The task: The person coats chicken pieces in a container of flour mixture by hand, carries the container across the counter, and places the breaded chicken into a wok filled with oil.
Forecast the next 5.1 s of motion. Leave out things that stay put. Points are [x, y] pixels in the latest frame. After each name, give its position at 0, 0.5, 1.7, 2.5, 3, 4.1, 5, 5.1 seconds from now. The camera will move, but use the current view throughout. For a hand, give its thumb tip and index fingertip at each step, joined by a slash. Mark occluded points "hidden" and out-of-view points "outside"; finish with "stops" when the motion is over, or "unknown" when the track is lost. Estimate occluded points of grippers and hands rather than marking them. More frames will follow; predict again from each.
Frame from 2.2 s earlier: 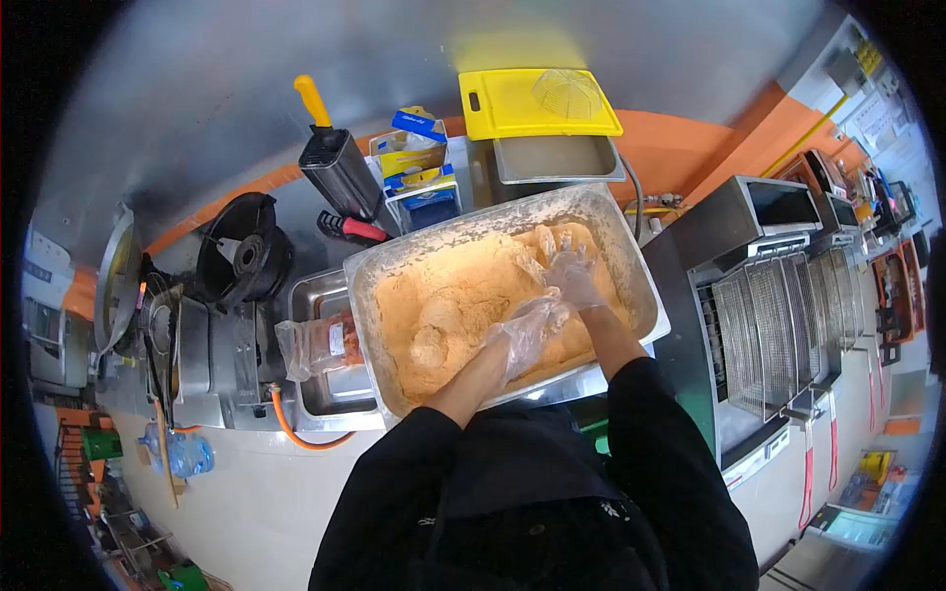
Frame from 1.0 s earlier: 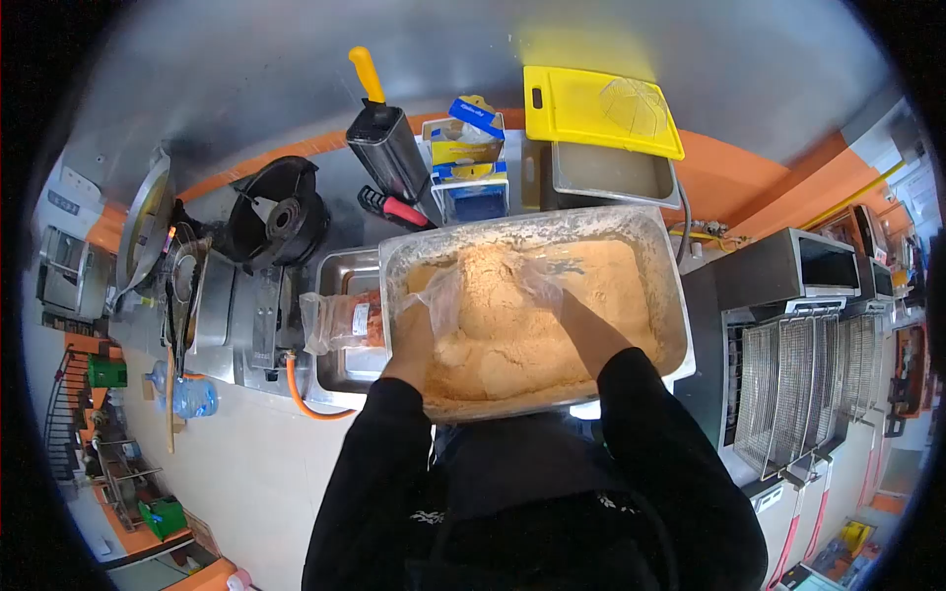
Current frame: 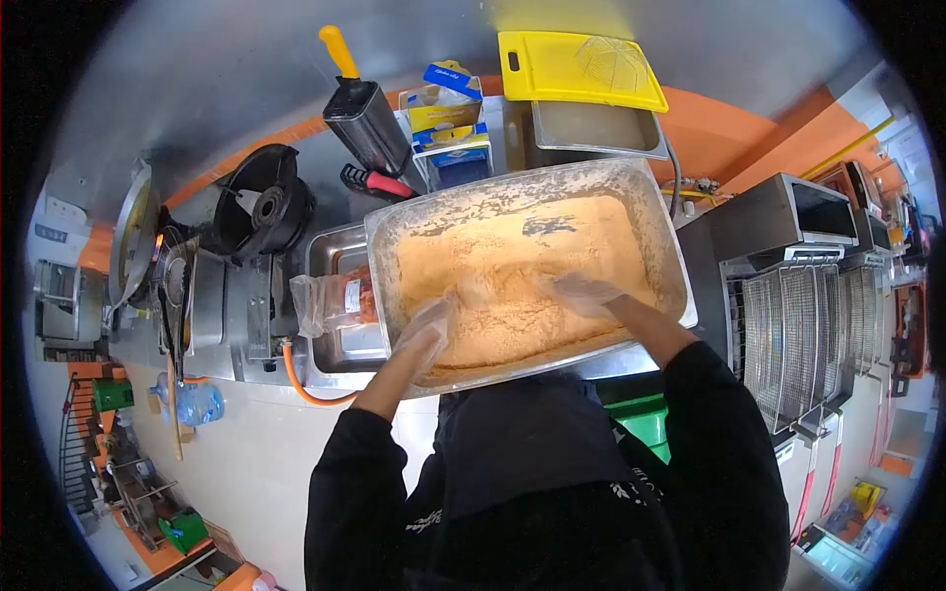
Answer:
flour-coated chicken pieces: [503, 288] [486, 279] [472, 268] [478, 294] [467, 268] [483, 272] [476, 262] [475, 273]
left hand: [449, 299]/[450, 300] [461, 307]/[453, 312] [471, 346]/[472, 354] [446, 287]/[451, 295] [430, 244]/[437, 258] [447, 259]/[459, 271] [447, 279]/[441, 290] [450, 300]/[443, 307]
right hand: [551, 290]/[537, 282] [527, 282]/[534, 298] [508, 340]/[502, 339] [512, 296]/[506, 286] [511, 216]/[506, 225] [523, 280]/[504, 269] [527, 265]/[512, 274] [520, 289]/[511, 301]

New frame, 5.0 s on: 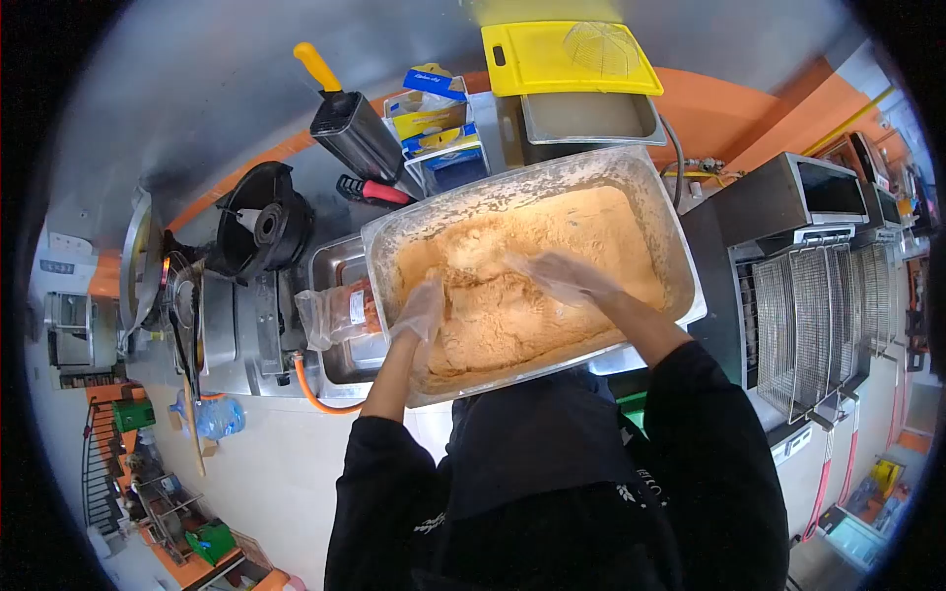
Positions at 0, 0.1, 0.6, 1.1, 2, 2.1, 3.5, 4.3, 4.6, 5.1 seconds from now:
flour-coated chicken pieces: [476, 266] [475, 277] [490, 265] [487, 261] [483, 261] [478, 262] [490, 275] [502, 265] [499, 255] [487, 258]
left hand: [449, 284]/[445, 295] [454, 304]/[448, 311] [465, 307]/[467, 312] [482, 351]/[476, 353] [439, 248]/[439, 254] [453, 243]/[452, 249] [463, 296]/[462, 295] [497, 343]/[495, 349] [438, 280]/[436, 282] [436, 246]/[447, 257]
right hand: [525, 267]/[512, 276] [518, 294]/[511, 304] [513, 313]/[510, 320] [533, 354]/[532, 348] [524, 229]/[515, 228] [501, 241]/[498, 239] [532, 278]/[521, 268] [548, 350]/[557, 339] [556, 241]/[563, 247] [531, 223]/[518, 228]

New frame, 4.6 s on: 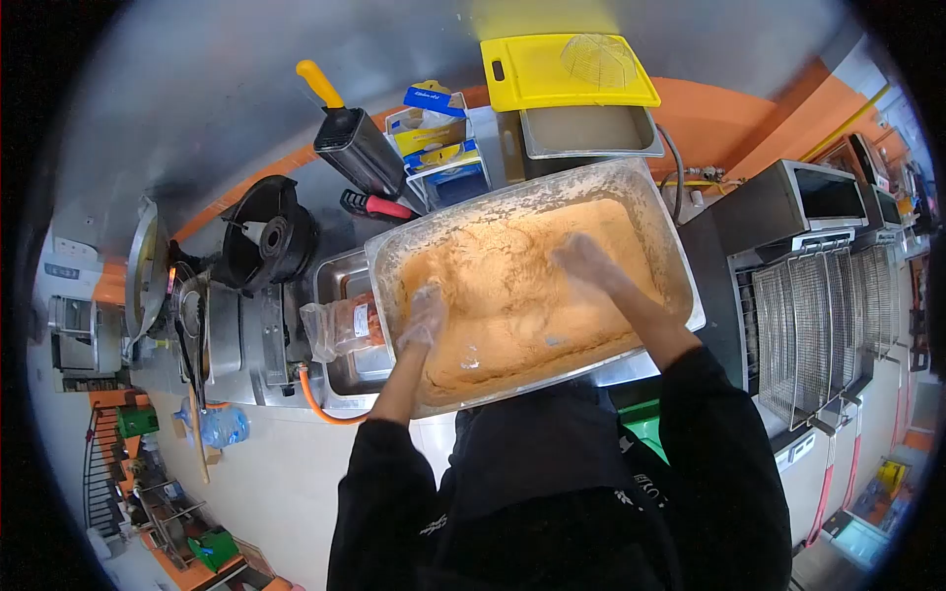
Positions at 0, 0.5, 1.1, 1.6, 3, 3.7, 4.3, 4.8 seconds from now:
flour-coated chicken pieces: [500, 269] [489, 272] [476, 280] [475, 277] [493, 279] [493, 302] [484, 281] [493, 286]
left hand: [440, 294]/[438, 295] [438, 260]/[449, 271] [448, 249]/[454, 256] [441, 245]/[434, 258] [459, 303]/[460, 303] [479, 310]/[486, 322] [452, 304]/[458, 317] [456, 311]/[467, 317]
right hand: [555, 255]/[563, 260] [531, 237]/[518, 242] [487, 255]/[483, 256] [499, 262]/[517, 259] [536, 267]/[519, 267] [514, 285]/[507, 297] [544, 294]/[515, 278] [521, 303]/[524, 298]

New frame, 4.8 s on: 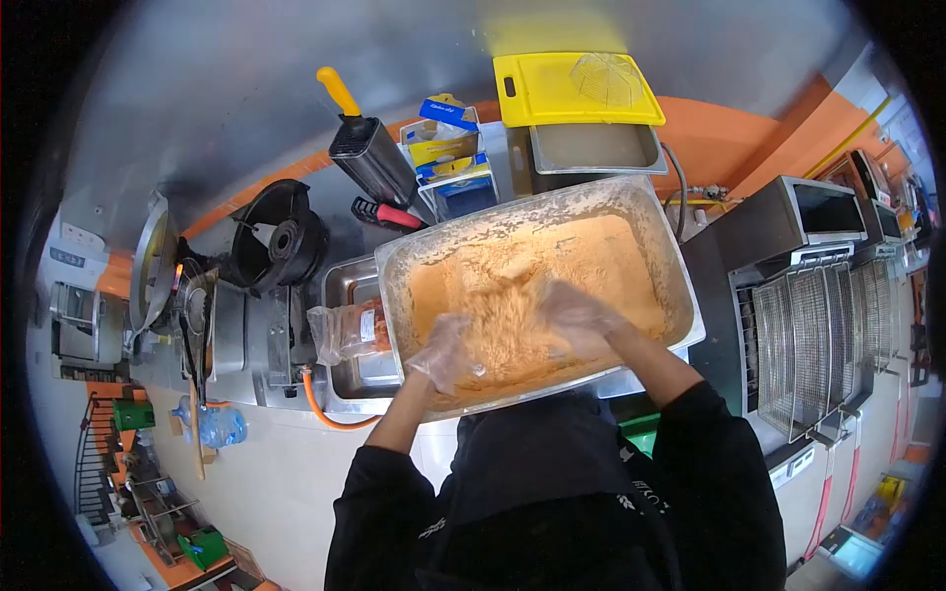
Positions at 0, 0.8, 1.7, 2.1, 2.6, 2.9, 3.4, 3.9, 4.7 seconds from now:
flour-coated chicken pieces: [500, 295] [492, 292] [482, 288] [487, 298] [516, 311] [504, 310] [508, 296] [498, 287] [503, 271]
left hand: [462, 319]/[472, 325] [464, 268]/[466, 272] [440, 259]/[439, 261] [457, 281]/[454, 292] [462, 327]/[455, 322] [476, 309]/[484, 315] [478, 303]/[496, 308] [471, 295]/[481, 293] [457, 259]/[463, 259]
right hand: [526, 312]/[529, 307] [510, 256]/[506, 258] [505, 264]/[508, 261] [511, 280]/[523, 283] [557, 294]/[560, 291] [529, 300]/[524, 296] [544, 290]/[539, 279] [541, 295]/[528, 281] [537, 237]/[532, 240]

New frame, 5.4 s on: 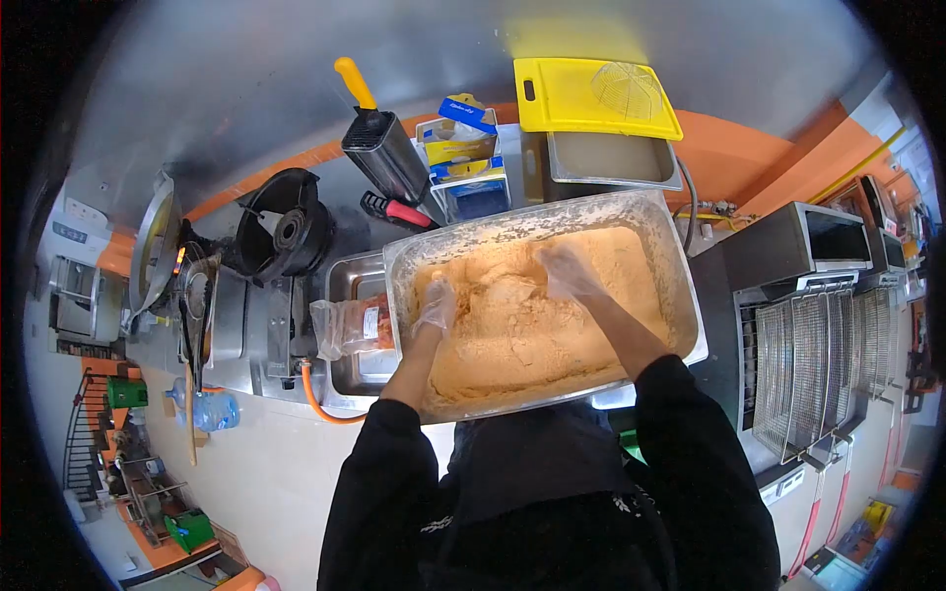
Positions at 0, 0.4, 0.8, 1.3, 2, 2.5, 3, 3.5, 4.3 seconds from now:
flour-coated chicken pieces: [503, 290] [504, 297] [503, 287] [505, 304] [505, 304] [504, 284] [502, 285] [496, 284] [513, 333]
left hand: [453, 276]/[457, 286] [460, 296]/[452, 295] [467, 289]/[470, 295] [464, 315]/[462, 324] [494, 326]/[500, 329] [506, 368]/[503, 370] [456, 288]/[459, 290] [448, 281]/[456, 282] [459, 318]/[456, 317]
right hand: [537, 253]/[532, 261] [540, 279]/[540, 275] [538, 270]/[533, 270] [545, 304]/[544, 296] [522, 319]/[526, 320] [544, 379]/[547, 376] [548, 276]/[540, 279] [532, 256]/[529, 252] [550, 308]/[537, 292]

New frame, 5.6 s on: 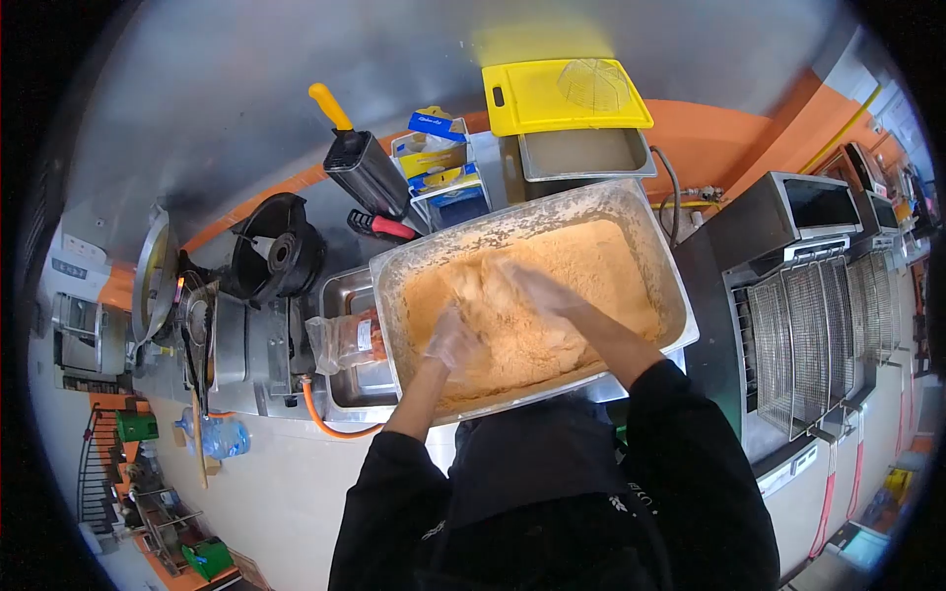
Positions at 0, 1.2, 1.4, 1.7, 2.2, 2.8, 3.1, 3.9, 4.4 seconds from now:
flour-coated chicken pieces: [491, 303] [496, 295] [496, 295] [488, 280] [488, 299] [497, 329] [496, 328] [476, 297] [502, 330]
left hand: [468, 315]/[480, 314] [477, 334]/[481, 335] [513, 360]/[519, 361] [442, 299]/[447, 298] [442, 291]/[457, 299] [474, 321]/[476, 325] [466, 336]/[466, 338] [449, 264]/[460, 264] [481, 315]/[487, 318]
right hand: [513, 275]/[504, 281] [546, 342]/[551, 339] [539, 370]/[543, 366] [541, 277]/[540, 274] [521, 272]/[515, 253] [504, 299]/[503, 294] [515, 314]/[518, 299] [484, 262]/[483, 259] [531, 306]/[518, 301]

